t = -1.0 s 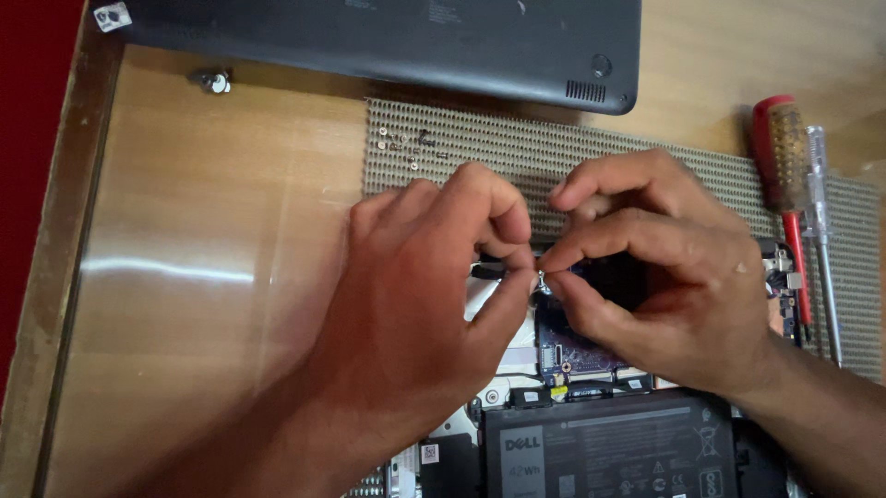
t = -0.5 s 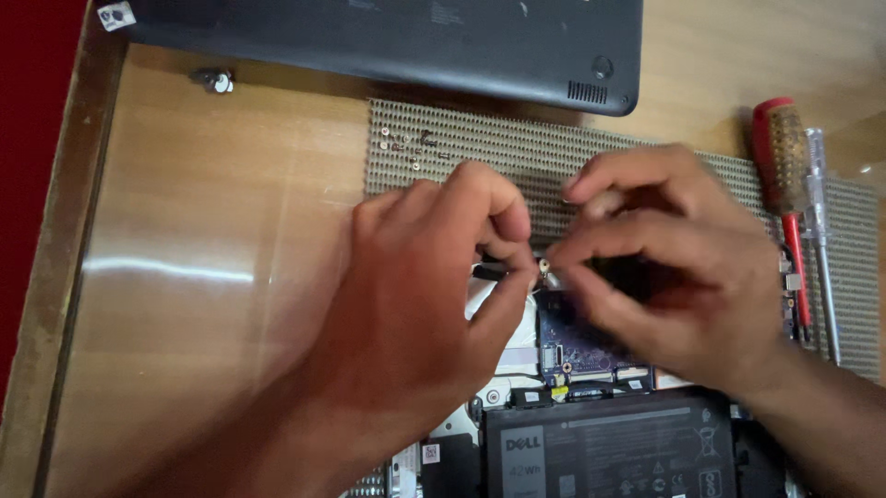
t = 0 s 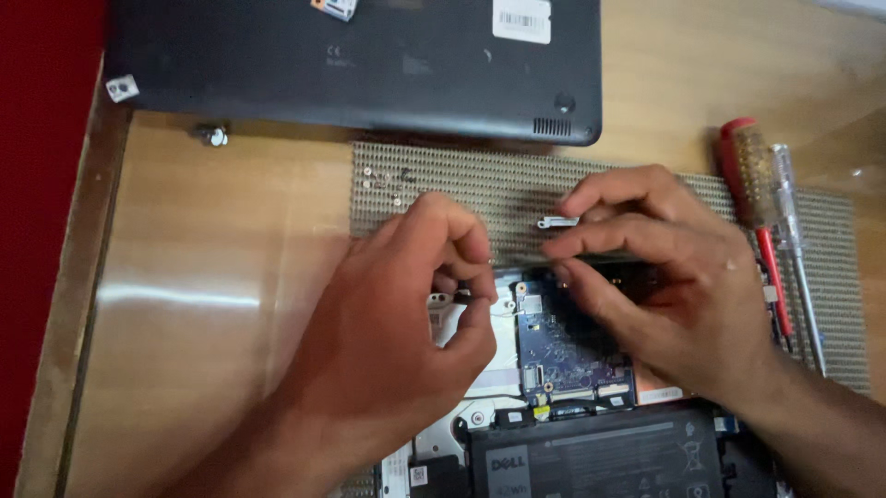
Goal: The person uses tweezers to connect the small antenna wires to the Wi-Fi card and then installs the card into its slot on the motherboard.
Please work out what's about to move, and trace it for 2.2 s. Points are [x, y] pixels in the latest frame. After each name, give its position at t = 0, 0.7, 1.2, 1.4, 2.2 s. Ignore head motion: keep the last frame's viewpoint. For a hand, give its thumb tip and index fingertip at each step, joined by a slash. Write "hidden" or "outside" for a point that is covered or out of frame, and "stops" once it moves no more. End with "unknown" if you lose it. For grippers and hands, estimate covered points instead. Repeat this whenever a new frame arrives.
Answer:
small silver metal bracket: [558, 221] [497, 257] stops
left hand: [466, 308]/[476, 277] [462, 313]/[477, 278] [453, 317]/[473, 280] [452, 320]/[471, 280] [455, 309]/[473, 278]
right hand: [555, 269]/[548, 238] [558, 291]/[514, 273] [512, 312]/[488, 274] [528, 303]/[497, 276] [576, 252]/[530, 245]

